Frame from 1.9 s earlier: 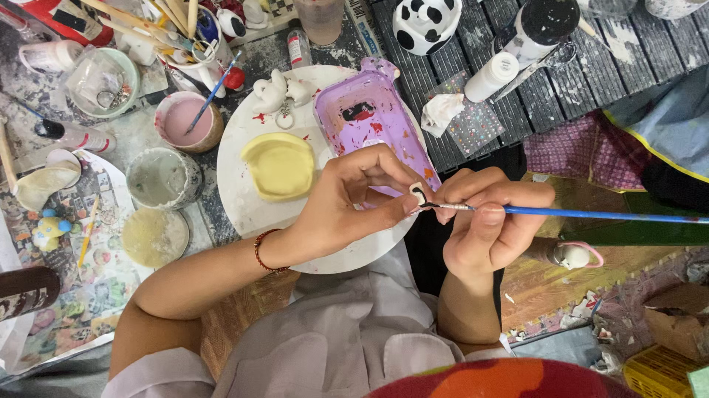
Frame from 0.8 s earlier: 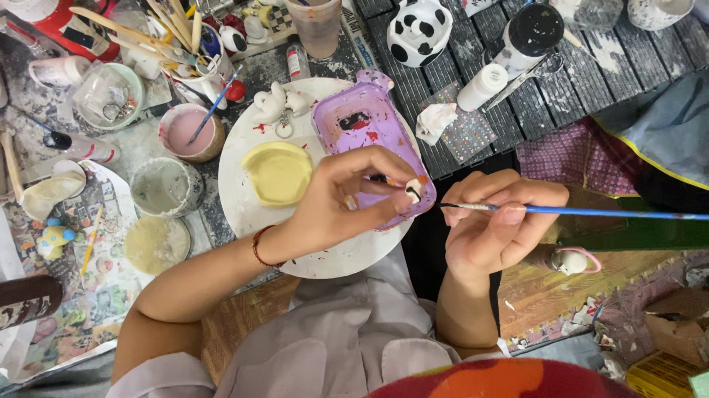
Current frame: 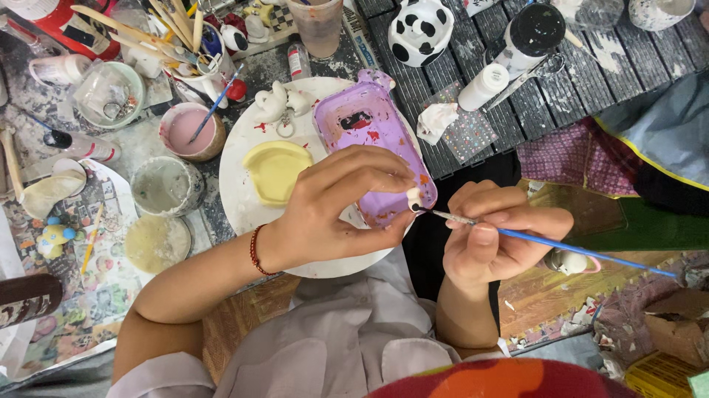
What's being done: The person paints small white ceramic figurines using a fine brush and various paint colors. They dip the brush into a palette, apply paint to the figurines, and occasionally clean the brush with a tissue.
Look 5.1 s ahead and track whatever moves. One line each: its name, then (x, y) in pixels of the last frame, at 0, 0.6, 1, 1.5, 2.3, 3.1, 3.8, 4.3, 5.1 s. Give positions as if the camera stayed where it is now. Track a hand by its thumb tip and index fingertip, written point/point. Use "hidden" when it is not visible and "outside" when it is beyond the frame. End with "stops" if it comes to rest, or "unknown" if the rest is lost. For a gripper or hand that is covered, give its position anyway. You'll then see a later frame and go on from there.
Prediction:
small white figurine with black stripe: (414, 199) (385, 132) (376, 128) (397, 152) (410, 183) stops
fine blue paintbrush: (551, 243) (549, 173) (505, 178) (501, 217) (499, 217) (504, 218) (507, 216) (502, 214) (499, 217)
left hand: (409, 216)/(405, 184) (373, 137)/(389, 133) (354, 128)/(376, 145) (375, 151)/(406, 166) (381, 185)/(414, 198) stops
right hand: (484, 228)/(509, 216) (502, 153)/(510, 160) (459, 165)/(471, 159) (481, 217)/(485, 201) (461, 204)/(482, 194) (471, 207)/(490, 196) (478, 207)/(488, 199) (468, 199)/(483, 198) (467, 203)/(488, 197)

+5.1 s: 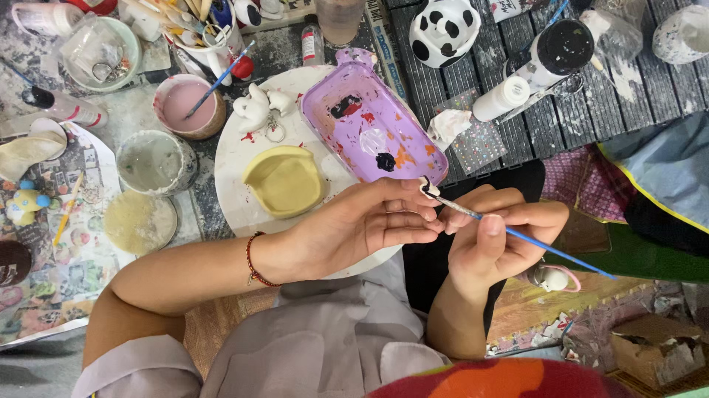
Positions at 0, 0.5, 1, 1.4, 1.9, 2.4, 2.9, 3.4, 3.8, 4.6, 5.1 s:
small white figurine with black stripe: (429, 188) (430, 189) (431, 186) (410, 152) (398, 115) (399, 113) (402, 110) (404, 119) (414, 151) (427, 178) (427, 176)
fine blue paintbrush: (521, 235) (523, 240) (532, 240) (545, 194) (465, 163) (442, 167) (449, 166) (461, 170) (554, 209) (504, 264) (506, 263)
left hand: (400, 185)/(429, 206) (399, 186)/(428, 206) (397, 183)/(427, 200) (386, 151)/(410, 168) (386, 124)/(395, 120) (382, 116)/(399, 126) (381, 113)/(400, 125) (377, 118)/(407, 133) (393, 149)/(414, 174) (400, 177)/(421, 193) (398, 176)/(423, 192)
right hand: (490, 217)/(509, 213) (488, 218)/(511, 215) (507, 221)/(524, 217) (515, 170)/(523, 172) (428, 156)/(438, 156) (411, 159)/(421, 158) (417, 158)/(429, 160) (425, 157)/(438, 158) (548, 197)/(547, 187) (458, 229)/(490, 226) (454, 221)/(488, 221)

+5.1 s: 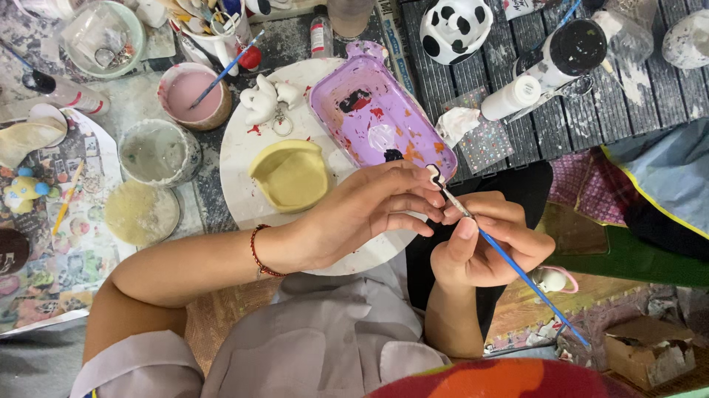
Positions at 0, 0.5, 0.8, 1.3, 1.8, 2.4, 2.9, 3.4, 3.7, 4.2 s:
small white figurine with black stripe: (435, 175) (436, 175) (437, 174) (436, 173) (437, 174) (437, 175) (436, 177) (436, 177) (433, 168) (414, 90)
fine blue paintbrush: (514, 265) (504, 265) (500, 267) (507, 264) (503, 264) (504, 262) (509, 264) (504, 265) (523, 254) (596, 185)
left hand: (406, 173)/(431, 190) (410, 174)/(430, 188) (407, 173)/(429, 185) (407, 169)/(435, 188) (411, 170)/(436, 195) (410, 168)/(438, 192) (410, 170)/(440, 195) (408, 170)/(437, 194) (406, 166)/(431, 184) (409, 105)/(406, 94)
right hand: (462, 221)/(497, 221) (462, 229)/(494, 227) (455, 227)/(491, 223) (468, 229)/(499, 224) (458, 224)/(490, 222) (463, 227)/(495, 222) (469, 230)/(498, 224) (462, 227)/(493, 224) (502, 226)/(515, 214) (562, 150)/(564, 156)

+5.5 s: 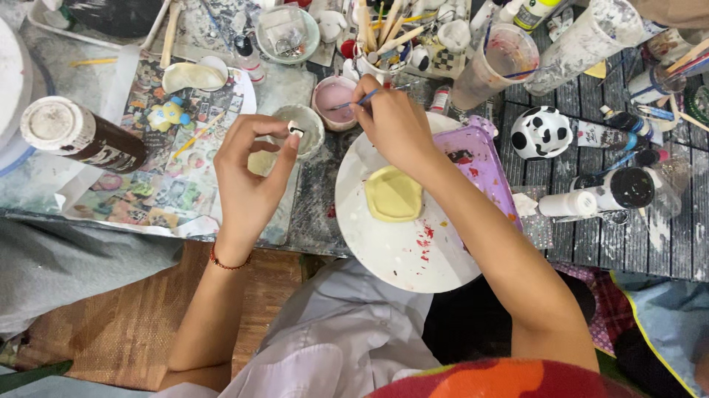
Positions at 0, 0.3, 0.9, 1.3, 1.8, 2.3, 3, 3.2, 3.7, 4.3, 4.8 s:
small white figurine with black stripe: (296, 130) (316, 150) (332, 154) (326, 140) (314, 130) (337, 152) (380, 179) (406, 209) (449, 236) (495, 265) (458, 248)
fine blue paintbrush: (363, 99) (357, 97) (360, 82) (359, 79) (367, 89) (372, 89) (376, 116) stops
left hand: (295, 135)/(287, 128) (314, 162)/(311, 146) (328, 165)/(329, 150) (323, 151)/(323, 138) (310, 139)/(312, 130) (335, 163)/(334, 145) (367, 182)/(380, 179) (392, 210)/(408, 208) (429, 235)/(443, 234) (425, 221)/(426, 216) (423, 226)/(443, 207)
right hand: (355, 105)/(361, 97) (354, 104)/(360, 98) (351, 84)/(362, 80) (349, 86)/(359, 84) (356, 97)/(365, 92) (356, 101)/(366, 97) (432, 147)/(434, 131) (435, 218)/(439, 185) (447, 238)/(459, 224) (493, 268)/(484, 263) (452, 260)/(464, 254)

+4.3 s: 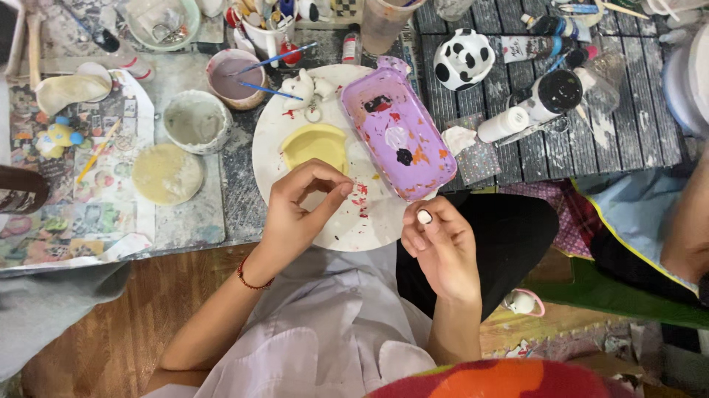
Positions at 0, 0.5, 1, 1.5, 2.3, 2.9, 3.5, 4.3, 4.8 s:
small white figurine with black stripe: (424, 217) (388, 210) (382, 219) (382, 217) (387, 225) stops
purple plastic palette tray: (398, 133) (398, 133) (398, 133) (398, 133) (398, 133) (400, 134) (398, 144) (406, 158) (406, 158)
left hand: (348, 190)/(347, 185) (348, 197)/(357, 171) (360, 211)/(354, 203) (371, 210)/(383, 195) (339, 182)/(333, 141) (345, 176)/(338, 129) (326, 153)/(322, 134) outside outside
right hand: (431, 219)/(422, 216) (394, 221)/(403, 212) (382, 233)/(395, 224) (393, 226)/(403, 216) (426, 165)/(431, 153) (403, 200)/(441, 133) (411, 172)/(414, 138) (374, 46)/(365, 22) outside

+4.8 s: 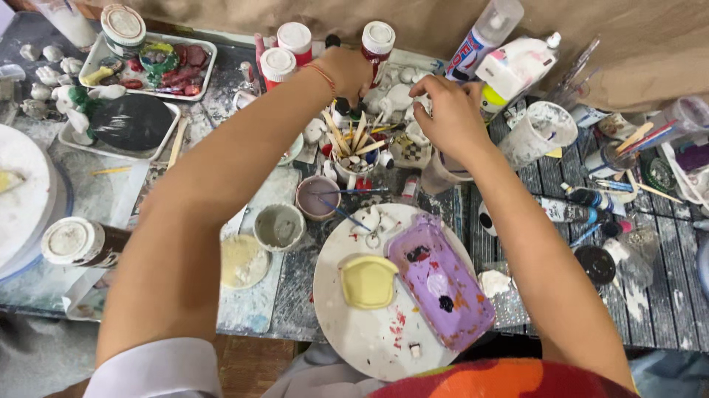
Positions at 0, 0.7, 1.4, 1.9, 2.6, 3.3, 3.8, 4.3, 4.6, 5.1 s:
fine blue paintbrush: (345, 214) (345, 214) (345, 214) (345, 214) (345, 214) (339, 192) (336, 189) (339, 191) (336, 193) (334, 200)
small paint bottle with black cap: hidden hidden hidden (397, 51) (340, 138) (270, 189) (257, 204) (262, 211) (293, 245) (296, 267)
left hand: (352, 106)/(360, 95) (339, 84)/(364, 80) (329, 112)/(347, 92) (401, 69)/(388, 55) (351, 159)/(340, 126) (282, 204)/(274, 169) (269, 216)/(255, 187) (274, 222)/(262, 195) (301, 260)/(294, 231) (298, 282)/(297, 255)
right hand: (414, 109)/(414, 97) (404, 104)/(403, 94) (398, 96)/(396, 86) (397, 94)/(411, 54) (371, 182)/(376, 165) (349, 193)/(354, 186) (343, 184)/(349, 181) (347, 186)/(352, 183) (343, 189)/(349, 185) (339, 198)/(344, 193)

